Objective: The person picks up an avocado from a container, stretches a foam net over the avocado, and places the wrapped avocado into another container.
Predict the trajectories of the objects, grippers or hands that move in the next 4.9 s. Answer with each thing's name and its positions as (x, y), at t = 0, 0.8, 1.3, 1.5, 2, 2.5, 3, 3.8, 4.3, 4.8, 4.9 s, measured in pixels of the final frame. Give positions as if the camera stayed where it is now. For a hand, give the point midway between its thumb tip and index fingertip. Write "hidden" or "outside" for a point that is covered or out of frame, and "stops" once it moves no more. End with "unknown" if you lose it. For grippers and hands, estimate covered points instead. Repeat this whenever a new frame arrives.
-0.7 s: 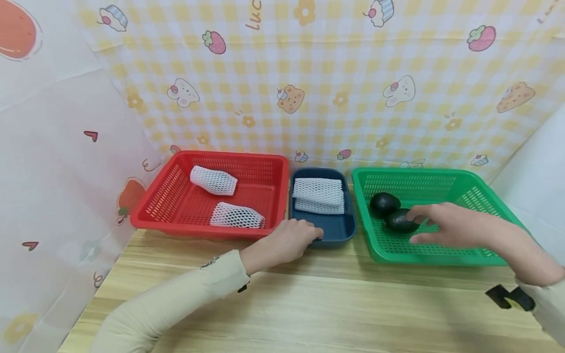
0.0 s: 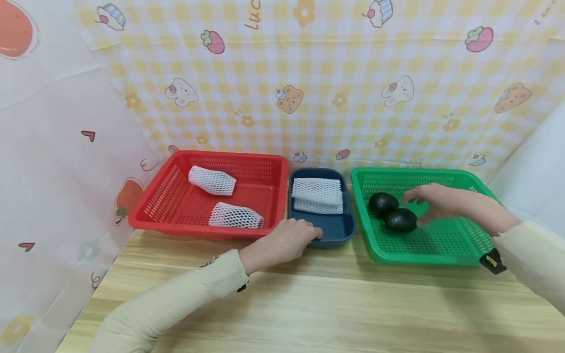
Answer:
dark avocado: (400, 221) (400, 222) (405, 212) (401, 210) (382, 212) (353, 236) (340, 256) (333, 275) stops
left hand: (313, 244) (313, 244) (313, 245) (313, 244) (313, 245) (313, 244) (314, 243) (313, 244) (316, 241) (323, 227) (324, 224)
right hand: (408, 219) (400, 227) (400, 215) (395, 213) (378, 215) (349, 238) (337, 260) (332, 280) stops

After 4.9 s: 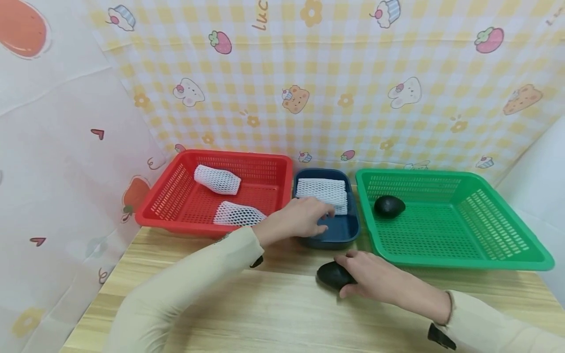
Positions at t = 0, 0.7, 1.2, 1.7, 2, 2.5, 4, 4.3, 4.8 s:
white foam net sleeve: (321, 190) (321, 190) (343, 198) (342, 198) (340, 197) (340, 197) (340, 223) (330, 221) (323, 214)
left hand: (329, 225) (342, 202) (341, 195) (340, 192) (333, 190) (336, 192) (327, 214) (320, 219) (316, 214)
right hand: (335, 281) (335, 281) (336, 280) (335, 280) (336, 279) (336, 280) (335, 280) (336, 278) (339, 253)

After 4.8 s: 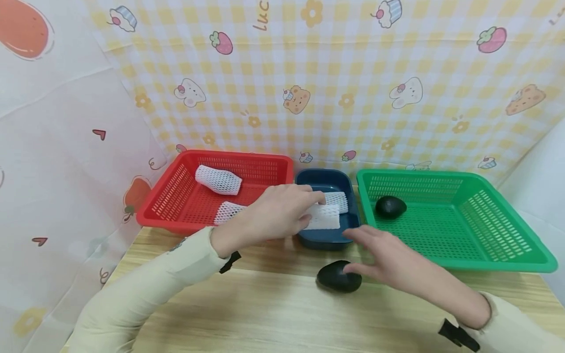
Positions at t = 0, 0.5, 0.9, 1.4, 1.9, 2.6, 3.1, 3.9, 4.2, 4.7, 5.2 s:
white foam net sleeve: (321, 217) (327, 216) (326, 220) (332, 222) (333, 208) (317, 214) (312, 225) (315, 213) (314, 218) (316, 223) (314, 225)
left hand: (316, 215) (322, 214) (323, 211) (305, 220) (294, 206) (286, 196) (287, 195) (286, 197) (287, 202) (288, 209) (287, 212)
right hand: (340, 254) (340, 234) (343, 236) (363, 230) (360, 217) (344, 238) (337, 261) (334, 270) (334, 277) stops

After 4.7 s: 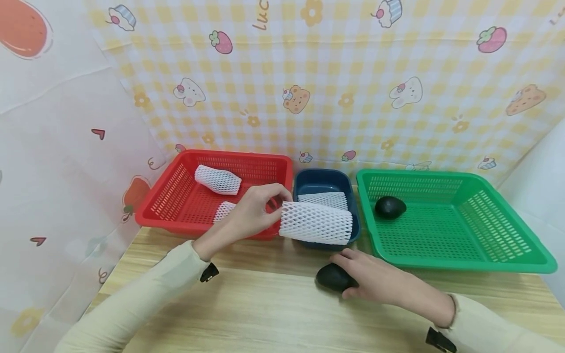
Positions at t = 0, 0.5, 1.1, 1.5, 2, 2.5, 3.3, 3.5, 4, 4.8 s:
dark avocado: (336, 277) (338, 275) (355, 258) (370, 229) (369, 218) (360, 219) (351, 220) (347, 222) (344, 224) (339, 221)
white foam net sleeve: (316, 224) (313, 225) (311, 222) (310, 218) (312, 217) (319, 220) (325, 219) stops
left hand: (288, 209) (286, 212) (282, 210) (280, 208) (282, 208) (288, 211) (321, 222) (331, 224) stops
right hand: (334, 281) (335, 280) (351, 261) (367, 235) (367, 222) (348, 221) (340, 223) (336, 222) (344, 223) (344, 223)

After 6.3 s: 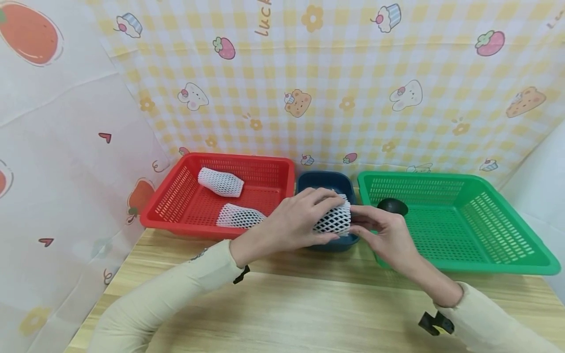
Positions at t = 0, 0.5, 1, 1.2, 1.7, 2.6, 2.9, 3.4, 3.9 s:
dark avocado: (331, 219) (332, 218) (330, 219) (327, 219) (330, 223) (324, 225) (320, 221) (288, 206) (267, 200)
white foam net sleeve: (333, 218) (334, 217) (331, 218) (329, 218) (335, 223) (329, 224) (324, 221) (293, 206) (273, 200)
left hand: (339, 222) (339, 222) (338, 224) (334, 222) (340, 229) (327, 228) (320, 225) (290, 209) (268, 203)
right hand: (345, 221) (346, 221) (344, 221) (350, 214) (333, 215) (329, 218) (332, 221) (367, 233) (379, 256)

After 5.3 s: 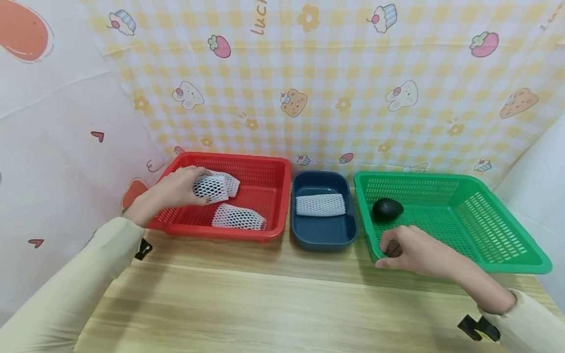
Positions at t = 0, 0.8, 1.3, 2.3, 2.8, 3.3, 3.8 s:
dark avocado: (206, 188) (200, 207) (195, 206) stops
white foam net sleeve: (210, 188) (200, 207) (193, 206) stops
left hand: (206, 190) (204, 194) (248, 202) (313, 245) stops
right hand: (378, 264) (378, 264) (378, 264) (379, 264) (379, 264) (381, 252) (396, 222)

